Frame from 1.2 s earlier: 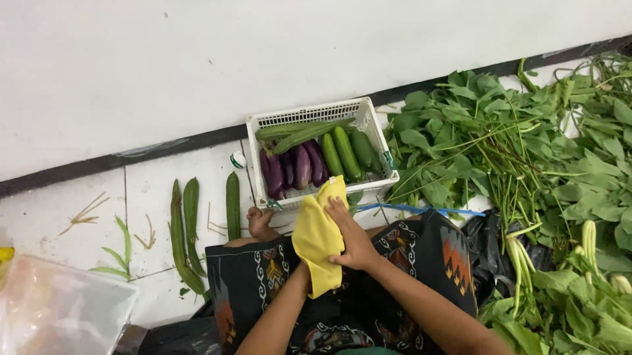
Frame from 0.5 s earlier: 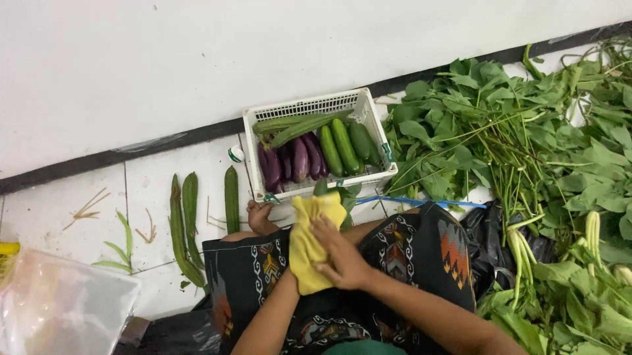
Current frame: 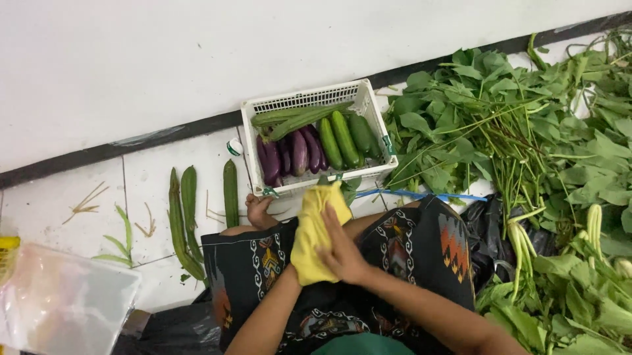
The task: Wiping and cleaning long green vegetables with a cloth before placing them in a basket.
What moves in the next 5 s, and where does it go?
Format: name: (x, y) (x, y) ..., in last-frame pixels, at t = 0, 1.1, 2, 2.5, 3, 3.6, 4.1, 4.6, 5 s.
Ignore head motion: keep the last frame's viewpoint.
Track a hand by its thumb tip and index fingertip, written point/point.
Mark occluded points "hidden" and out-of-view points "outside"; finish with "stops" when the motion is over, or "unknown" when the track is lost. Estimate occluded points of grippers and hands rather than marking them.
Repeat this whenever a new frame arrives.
yellow cloth: (316, 235) (338, 219) (320, 233) (319, 238) (318, 231) (317, 236) (320, 242) (319, 246) (319, 235)
dark green cucumber: hidden hidden hidden (306, 185) (298, 181) (316, 194) (321, 197) (318, 195) (309, 194)
left hand: (320, 222)/(318, 213) (313, 199)/(321, 195) (301, 193)/(301, 195) (330, 211)/(320, 199) (301, 200)/(306, 199) (309, 208)/(325, 206) (308, 200)/(321, 215) (302, 203)/(321, 215) (307, 202)/(318, 206)
right hand: (320, 240)/(321, 207) (361, 203)/(353, 208) (321, 227)/(321, 227) (327, 231)/(332, 238) (332, 221)/(335, 225) (327, 222)/(330, 213) (325, 234)/(332, 225) (328, 233)/(332, 227) (336, 231)/(334, 216)

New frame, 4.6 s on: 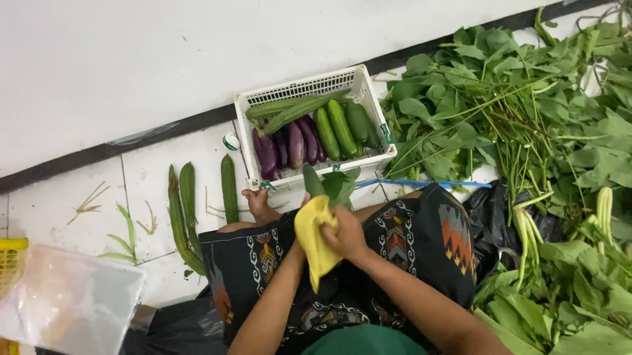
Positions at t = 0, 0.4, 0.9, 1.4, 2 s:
yellow cloth: (316, 237) (315, 225) (325, 214) (341, 192) (367, 184)
dark green cucumber: (314, 185) (307, 184) (317, 194) (318, 154) (366, 121)
left hand: (299, 193)/(318, 204) (305, 192)/(316, 195) (308, 196)/(315, 194) (333, 167)/(322, 165) (376, 139)/(358, 125)
right hand: (325, 223)/(329, 216) (333, 220)/(330, 205) (336, 195)/(333, 202) (352, 178)/(355, 164) (373, 168)/(373, 162)

